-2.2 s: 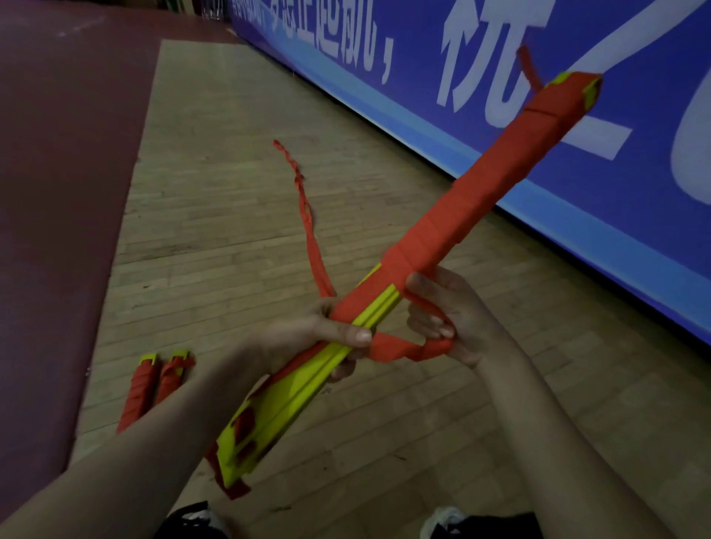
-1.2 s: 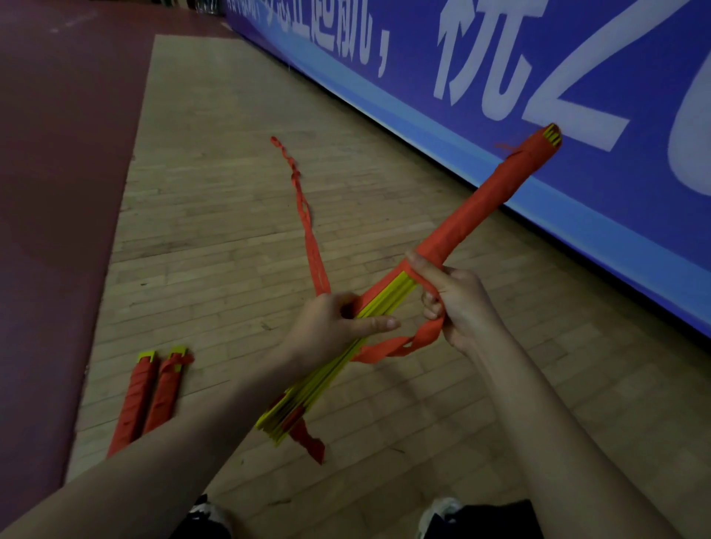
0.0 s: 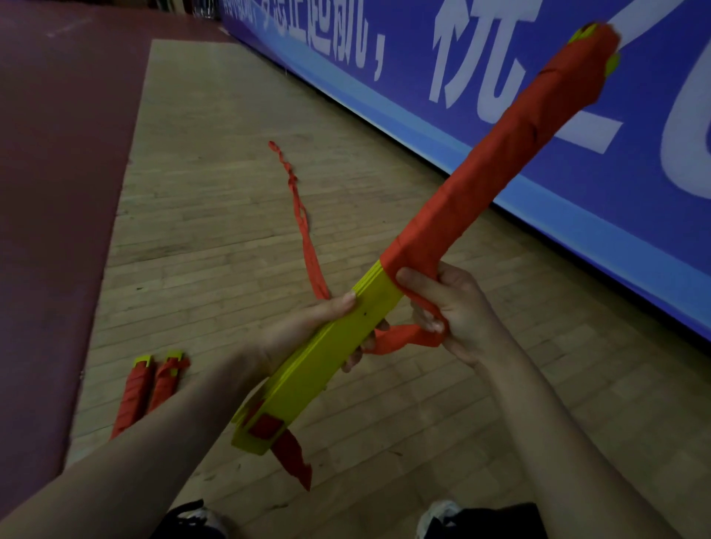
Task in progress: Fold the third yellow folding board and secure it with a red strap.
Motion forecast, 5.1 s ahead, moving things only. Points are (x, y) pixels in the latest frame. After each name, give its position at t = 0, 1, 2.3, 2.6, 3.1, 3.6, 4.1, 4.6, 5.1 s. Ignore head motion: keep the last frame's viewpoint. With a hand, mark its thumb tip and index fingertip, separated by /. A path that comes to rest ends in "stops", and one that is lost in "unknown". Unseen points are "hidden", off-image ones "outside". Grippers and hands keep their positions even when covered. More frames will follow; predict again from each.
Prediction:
yellow folding board wrapped in red: (413, 250) (379, 244) (407, 242) (399, 247) (378, 242) (405, 227) (416, 234) (410, 242) (406, 237)
long red strap: (400, 337) (384, 337) (379, 342) (383, 346) (379, 342) (387, 348) (391, 340) (383, 344) (390, 342)
left hand: (366, 300)/(387, 330) (344, 324)/(332, 281) (359, 324)/(348, 265) (347, 323)/(344, 258) (342, 322)/(331, 260) (356, 327)/(375, 306) (369, 320)/(370, 290) (358, 322)/(345, 280) (347, 320)/(339, 276)
right hand: (399, 277)/(400, 280) (382, 286)/(385, 294) (374, 264)/(381, 278) (377, 289)/(373, 295) (378, 285)/(378, 280) (389, 277)/(381, 262) (386, 266)/(389, 268) (387, 262)/(391, 273) (396, 266)/(384, 295)

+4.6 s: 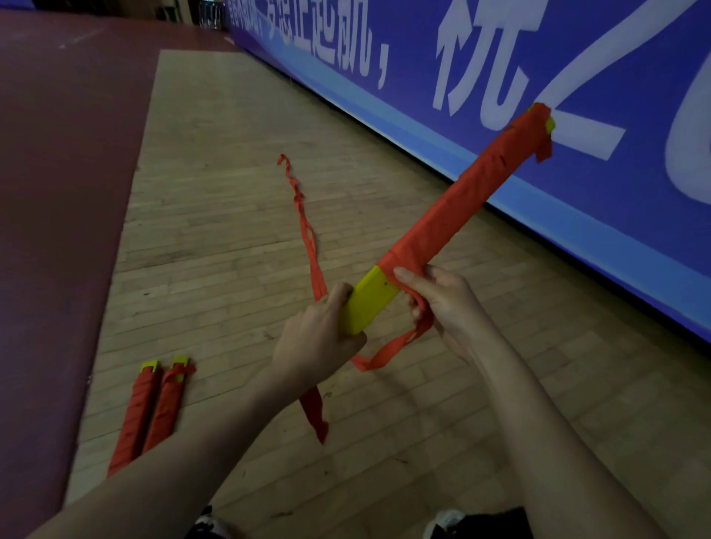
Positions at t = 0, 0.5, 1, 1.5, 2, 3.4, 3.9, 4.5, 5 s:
yellow folding board wrapped in red: (417, 249) (413, 244) (408, 247) (406, 237) (442, 238) (411, 225) (431, 240) (450, 238) (438, 225)
long red strap: (391, 350) (398, 349) (392, 356) (398, 347) (403, 343) (409, 344) (406, 354) (398, 354) (396, 361)
left hand: (365, 328)/(353, 287) (355, 326)/(347, 283) (350, 324)/(344, 283) (365, 331)/(356, 295) (358, 345)/(366, 332) (370, 336)/(367, 321) (369, 321)/(378, 318) (374, 333)/(350, 289) (360, 320)/(344, 290)
right hand: (394, 269)/(398, 280) (403, 274)/(391, 301) (397, 301)/(388, 303) (407, 301)/(400, 308) (399, 294)/(401, 287) (405, 294)/(408, 288) (406, 294)/(396, 290) (408, 267)/(415, 287) (397, 309)/(392, 303)

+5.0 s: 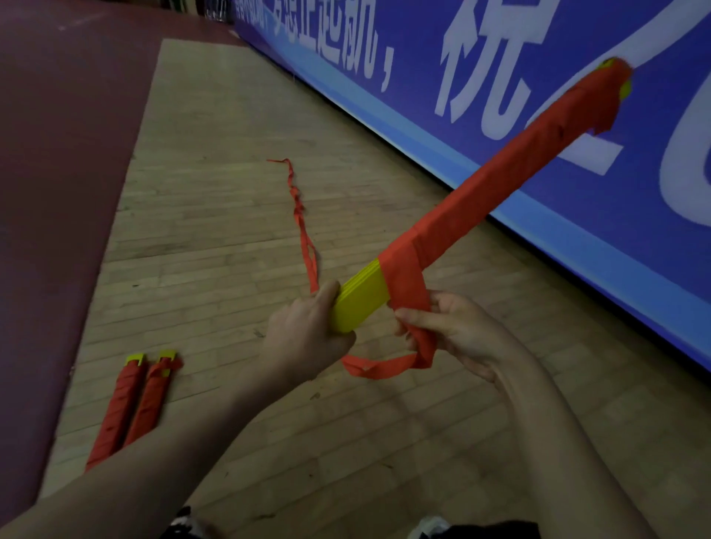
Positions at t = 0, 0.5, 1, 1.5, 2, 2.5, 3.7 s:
yellow folding board wrapped in red: (438, 231) (444, 200) (459, 206) (460, 217) (493, 216) (471, 215) (444, 229)
long red strap: (389, 367) (415, 345) (410, 362) (405, 359) (400, 377) (400, 367) (397, 366)
left hand: (354, 324)/(339, 292) (367, 347)/(368, 315) (369, 361)/(382, 339) (391, 316)/(380, 306) (333, 355)/(323, 328) (346, 299)/(349, 303) (381, 328)/(382, 312)
right hand: (393, 314)/(388, 308) (414, 297)/(412, 294) (396, 293)/(391, 283) (399, 272)/(402, 287) (418, 274)/(424, 293) (403, 278)/(407, 292) (399, 300)/(397, 293)

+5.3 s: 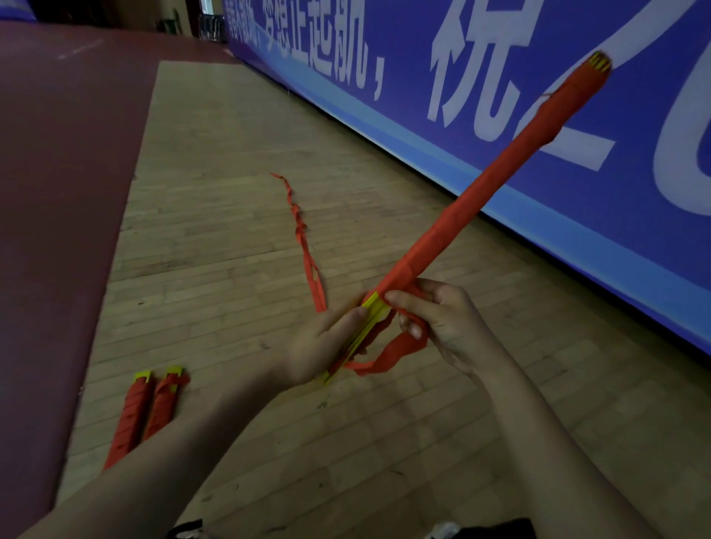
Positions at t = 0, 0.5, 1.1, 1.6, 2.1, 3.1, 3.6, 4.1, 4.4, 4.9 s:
yellow folding board wrapped in red: (455, 220) (460, 205) (421, 215) (447, 207) (442, 200) (407, 180) (428, 185) (456, 223) (447, 218) (411, 215)
long red strap: (391, 356) (385, 354) (393, 351) (399, 350) (394, 363) (411, 373) (411, 369) (410, 375) (409, 380) (403, 374)
left hand: (374, 315)/(388, 301) (375, 329)/(365, 293) (387, 315)/(377, 317) (403, 327)/(394, 327) (380, 296)/(377, 311) (361, 272)/(366, 298) unknown
right hand: (387, 295)/(383, 296) (376, 291)/(375, 291) (384, 300)/(386, 285) (393, 298)/(386, 292) (396, 295)/(385, 300) (389, 300)/(390, 319) (370, 310)/(363, 282) (386, 304)/(379, 296) (386, 299)/(386, 294) (396, 283)/(402, 293)

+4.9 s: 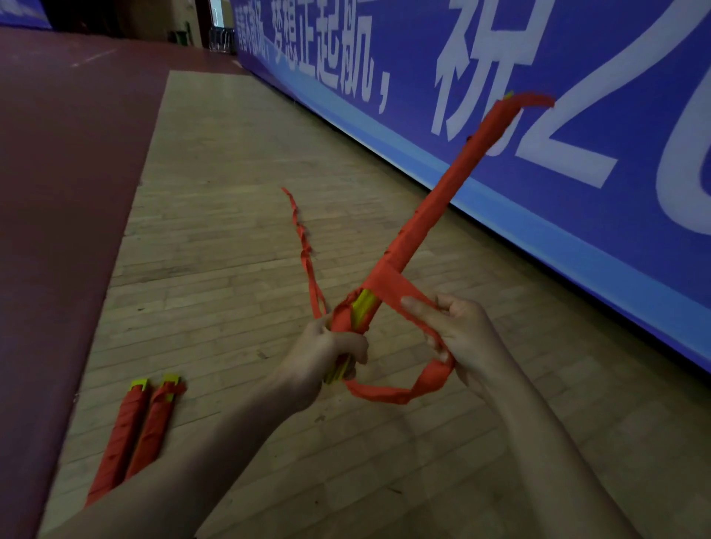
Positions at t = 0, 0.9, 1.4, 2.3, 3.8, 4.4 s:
yellow folding board wrapped in red: (417, 231) (432, 201) (426, 194) (461, 208) (497, 199) (493, 217)
long red strap: (405, 393) (408, 394) (394, 379) (392, 390) (385, 403) (397, 411)
left hand: (368, 361)/(362, 342) (393, 357)/(373, 325) (365, 365)/(365, 319) (388, 359)/(372, 318) (387, 362)/(388, 317) (395, 366)/(365, 337)
right hand: (400, 299)/(406, 309) (382, 312)/(382, 310) (374, 316)/(373, 282) (372, 299)/(382, 296) (375, 330)/(372, 316) (370, 336)/(376, 329)

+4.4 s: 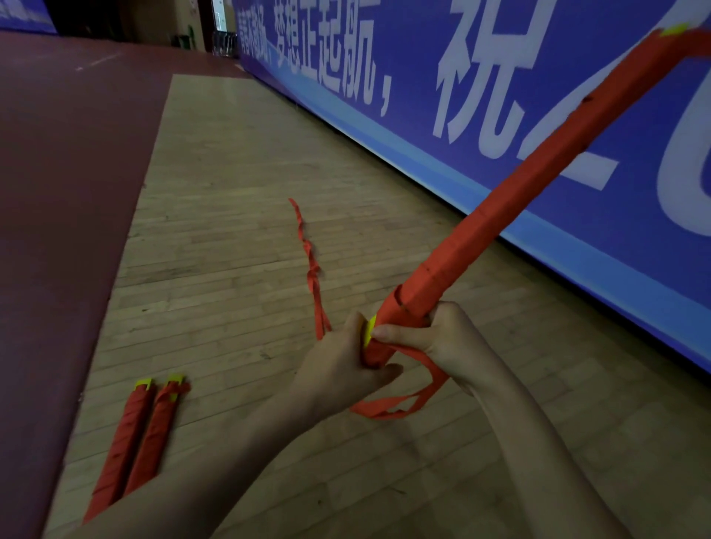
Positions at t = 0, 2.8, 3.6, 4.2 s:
yellow folding board wrapped in red: (494, 217) (235, 410) (220, 418) (216, 415)
long red strap: (400, 407) (371, 429) (362, 439) (370, 405)
left hand: (398, 363)/(368, 335) (354, 392)/(388, 324) (328, 393)/(360, 324) (331, 361)/(338, 328)
right hand: (373, 333)/(379, 327) (393, 361)/(374, 351) (363, 374)/(348, 372) (377, 341)/(367, 376)

